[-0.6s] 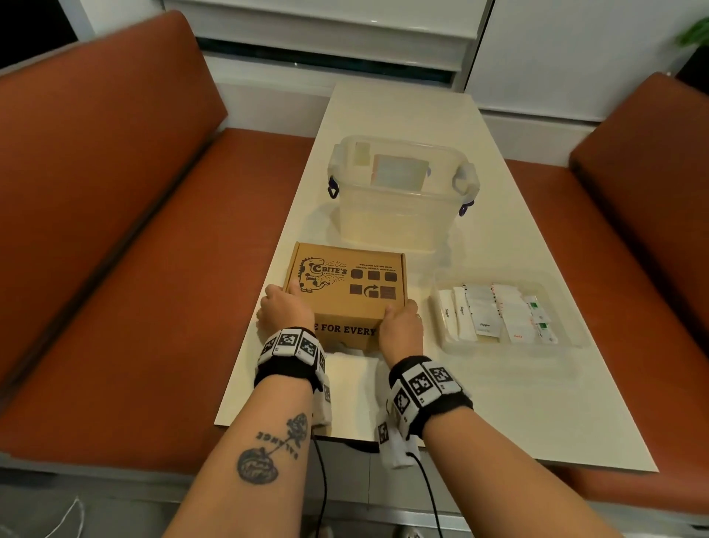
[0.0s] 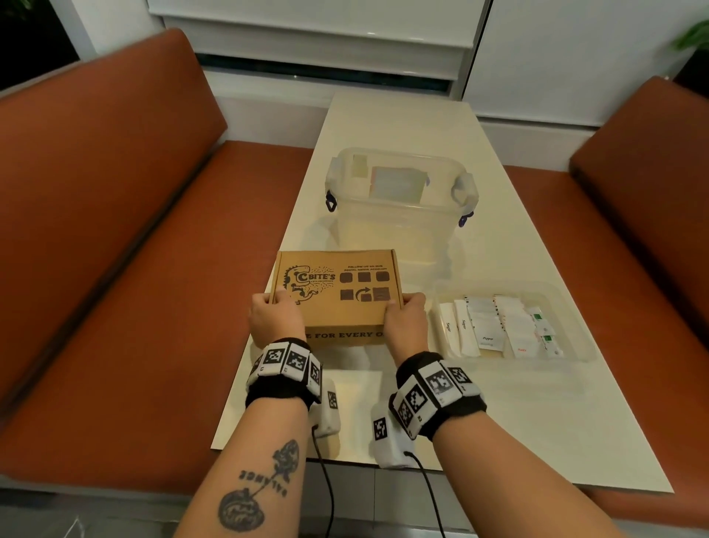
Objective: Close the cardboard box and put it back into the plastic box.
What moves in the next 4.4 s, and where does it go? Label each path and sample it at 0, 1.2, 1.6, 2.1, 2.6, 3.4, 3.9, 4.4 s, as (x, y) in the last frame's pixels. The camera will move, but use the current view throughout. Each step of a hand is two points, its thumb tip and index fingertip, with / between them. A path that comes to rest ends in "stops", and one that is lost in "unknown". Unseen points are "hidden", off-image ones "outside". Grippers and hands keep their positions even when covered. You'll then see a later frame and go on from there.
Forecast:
brown printed cardboard box: (337, 293) (405, 162) (398, 177) (395, 187) (393, 192) stops
left hand: (277, 287)/(279, 298) (351, 163)/(350, 150) (361, 172)/(355, 161) (385, 191)/(382, 177) (384, 205)/(384, 190) (406, 158)/(400, 162) (436, 280)/(432, 286) (415, 269)/(417, 278)
right hand: (396, 300)/(400, 296) (453, 180)/(458, 147) (440, 181)/(440, 166) (421, 196)/(412, 188) (414, 200)/(411, 201) (437, 181)/(434, 172) (563, 295)/(550, 279) (569, 309)/(549, 280)

